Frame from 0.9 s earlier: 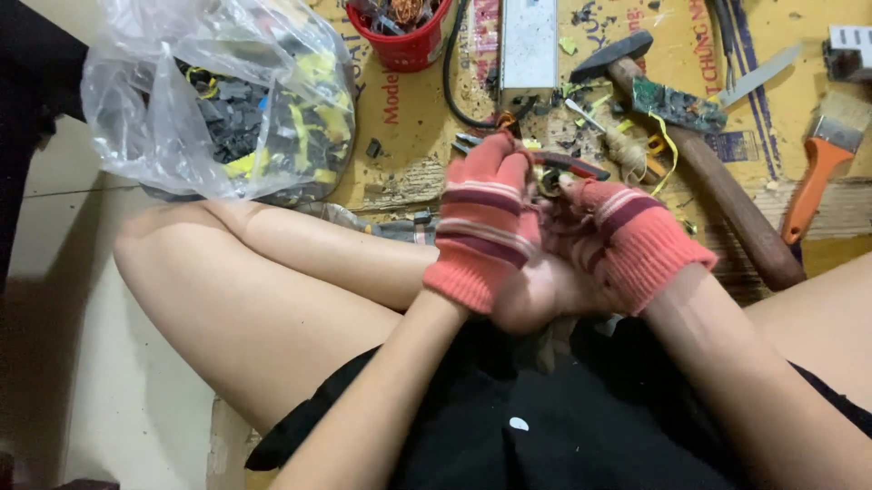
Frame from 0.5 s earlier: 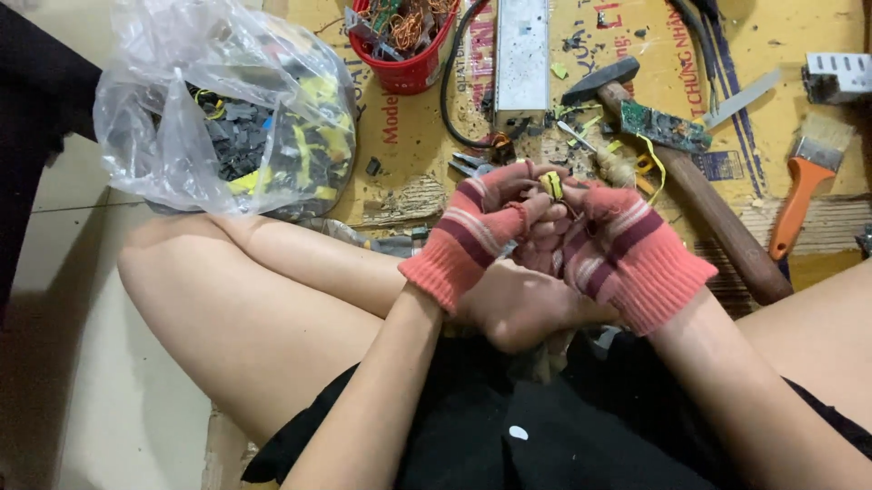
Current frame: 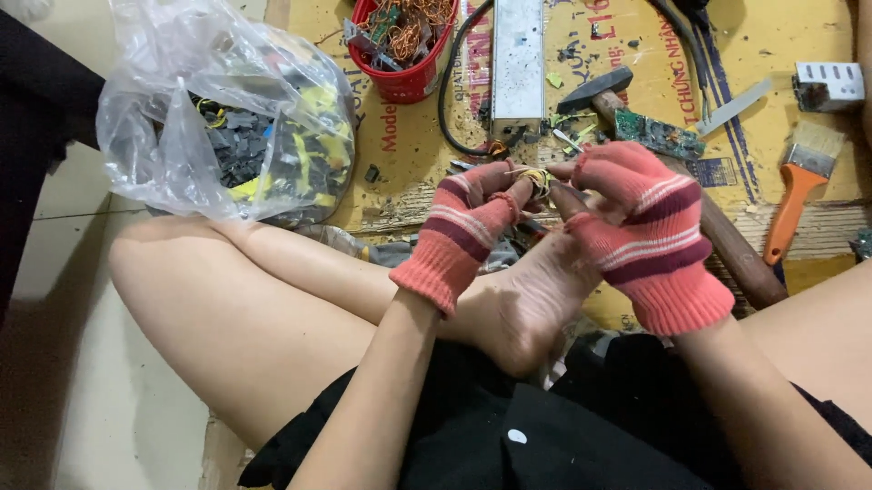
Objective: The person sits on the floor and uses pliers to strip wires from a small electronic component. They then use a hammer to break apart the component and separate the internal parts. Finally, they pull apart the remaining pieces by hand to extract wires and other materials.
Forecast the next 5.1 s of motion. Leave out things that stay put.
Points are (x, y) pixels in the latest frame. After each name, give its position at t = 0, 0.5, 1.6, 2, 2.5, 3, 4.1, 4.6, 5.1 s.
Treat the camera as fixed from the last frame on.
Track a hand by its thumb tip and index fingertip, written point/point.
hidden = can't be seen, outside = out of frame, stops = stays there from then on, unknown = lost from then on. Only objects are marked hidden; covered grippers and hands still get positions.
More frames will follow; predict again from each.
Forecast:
small taped copper coil: (535, 184) (542, 194) (539, 247) (536, 235) (519, 198) (498, 219) (516, 192) (518, 215) (499, 179)
yellow tape strip: hidden hidden (568, 197) (582, 196) (561, 200) (528, 214) (557, 181) (539, 207) (545, 166)
left hand: (530, 184)/(533, 175) (536, 185)/(537, 182) (521, 237)/(530, 228) (530, 251)/(543, 229) (516, 201)/(517, 192) (498, 231)/(508, 197) (530, 196)/(521, 181) (527, 223)/(516, 216) (508, 193)/(493, 176)
right hand: (547, 193)/(561, 180) (567, 175)/(567, 186) (596, 165)/(595, 161) (634, 147)/(645, 143) (615, 141)/(624, 142) (552, 196)/(549, 181) (580, 150)/(592, 197) (560, 184)/(558, 195) (603, 134)/(590, 148)

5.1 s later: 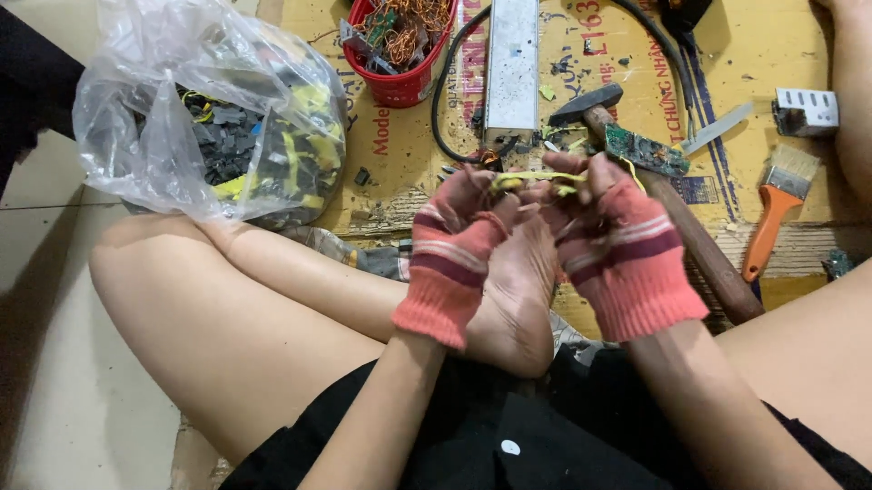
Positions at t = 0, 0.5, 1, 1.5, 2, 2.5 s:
small taped copper coil: (501, 186) (502, 185) (498, 212) (492, 217) (495, 222) (511, 269)
yellow tape strip: (548, 177) (542, 177) (517, 209) (536, 202) hidden hidden
left hand: (510, 202)/(496, 184) (479, 186)/(493, 191) (477, 187)/(494, 195) (464, 197)/(496, 196) (503, 232)/(508, 216) (511, 273)/(522, 257)
right hand: (607, 148)/(592, 162) (583, 166)/(565, 175) (565, 175)/(558, 191) (606, 131)/(603, 165) (528, 217)/(523, 208) (568, 283)/(546, 272)

